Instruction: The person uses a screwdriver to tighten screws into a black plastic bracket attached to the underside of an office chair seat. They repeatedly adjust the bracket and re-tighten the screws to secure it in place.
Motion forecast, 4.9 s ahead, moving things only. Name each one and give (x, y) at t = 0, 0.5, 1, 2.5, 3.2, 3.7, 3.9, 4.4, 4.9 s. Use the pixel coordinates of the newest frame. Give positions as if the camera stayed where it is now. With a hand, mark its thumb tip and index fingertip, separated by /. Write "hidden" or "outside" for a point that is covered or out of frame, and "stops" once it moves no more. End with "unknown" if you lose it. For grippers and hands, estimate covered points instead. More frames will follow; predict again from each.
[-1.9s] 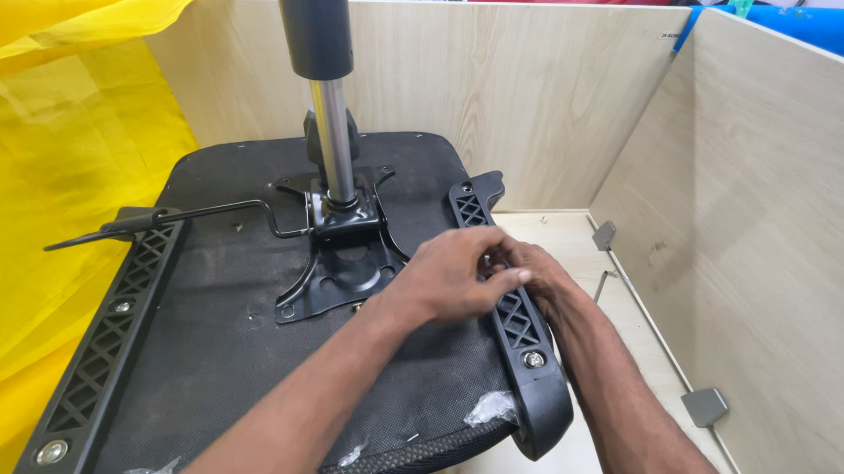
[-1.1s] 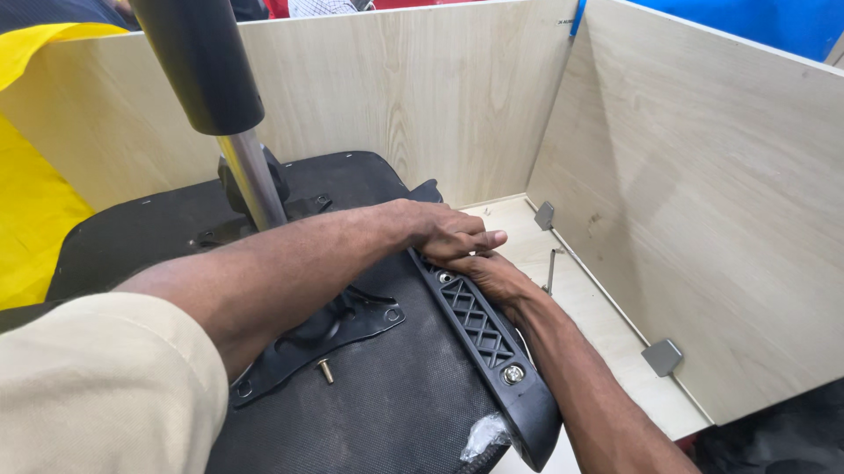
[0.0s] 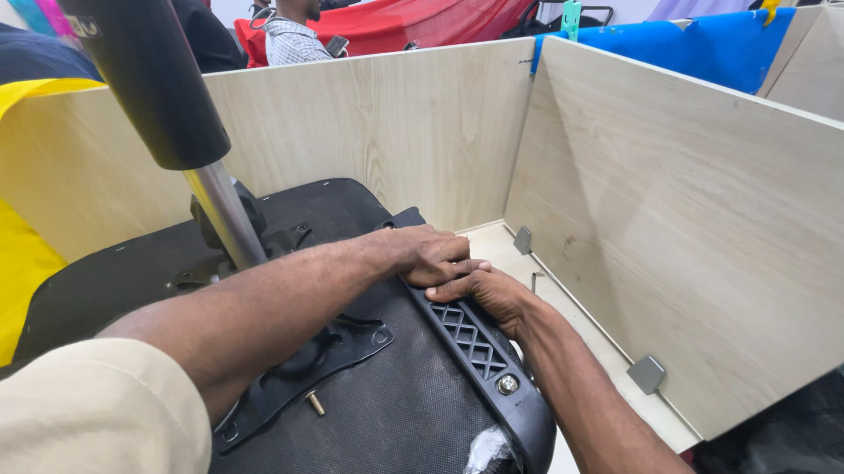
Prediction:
black-handled screwdriver: hidden (527, 355) (527, 355) (595, 180) (521, 238) (465, 265) (474, 259) (490, 260) (475, 264)
left hand: (487, 265)/(453, 271) (489, 267)/(444, 275) (485, 277)/(430, 287) (466, 286)/(438, 289) stops
right hand: (435, 294)/(429, 283) (432, 296)/(433, 290) (492, 284)/(511, 295) (674, 132)/(619, 137) (597, 191)/(534, 203) (511, 237)/(525, 165) (504, 238)/(511, 180) (504, 215)/(593, 87) (497, 215)/(563, 106)

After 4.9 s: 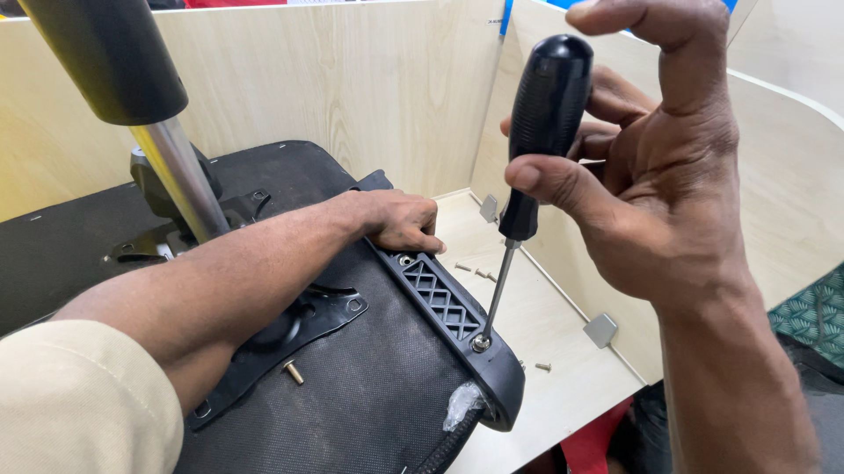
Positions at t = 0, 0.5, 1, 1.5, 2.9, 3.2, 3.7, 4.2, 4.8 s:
black-handled screwdriver: (530, 184) (529, 184) (522, 191) (539, 183) (509, 180) (528, 188) (533, 196) (527, 191) (503, 188)
right hand: (493, 166)/(574, 40) (517, 150)/(571, 52) (503, 172)/(564, 61) (522, 187)/(587, 47) (473, 186)/(533, 30) (540, 180)/(574, 54) (564, 161)/(601, 64) (521, 167)/(570, 51) (501, 170)/(541, 57)

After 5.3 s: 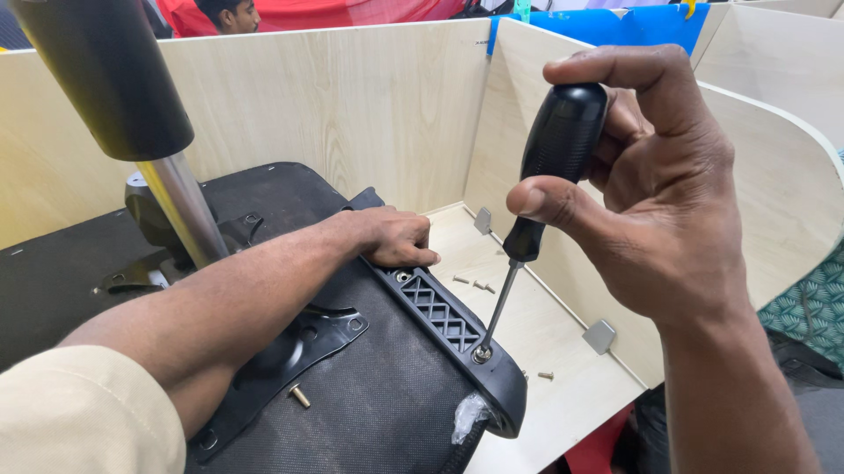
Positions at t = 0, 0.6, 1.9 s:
right hand: (508, 204)/(561, 96) (507, 197)/(555, 88) (538, 171)/(564, 99)

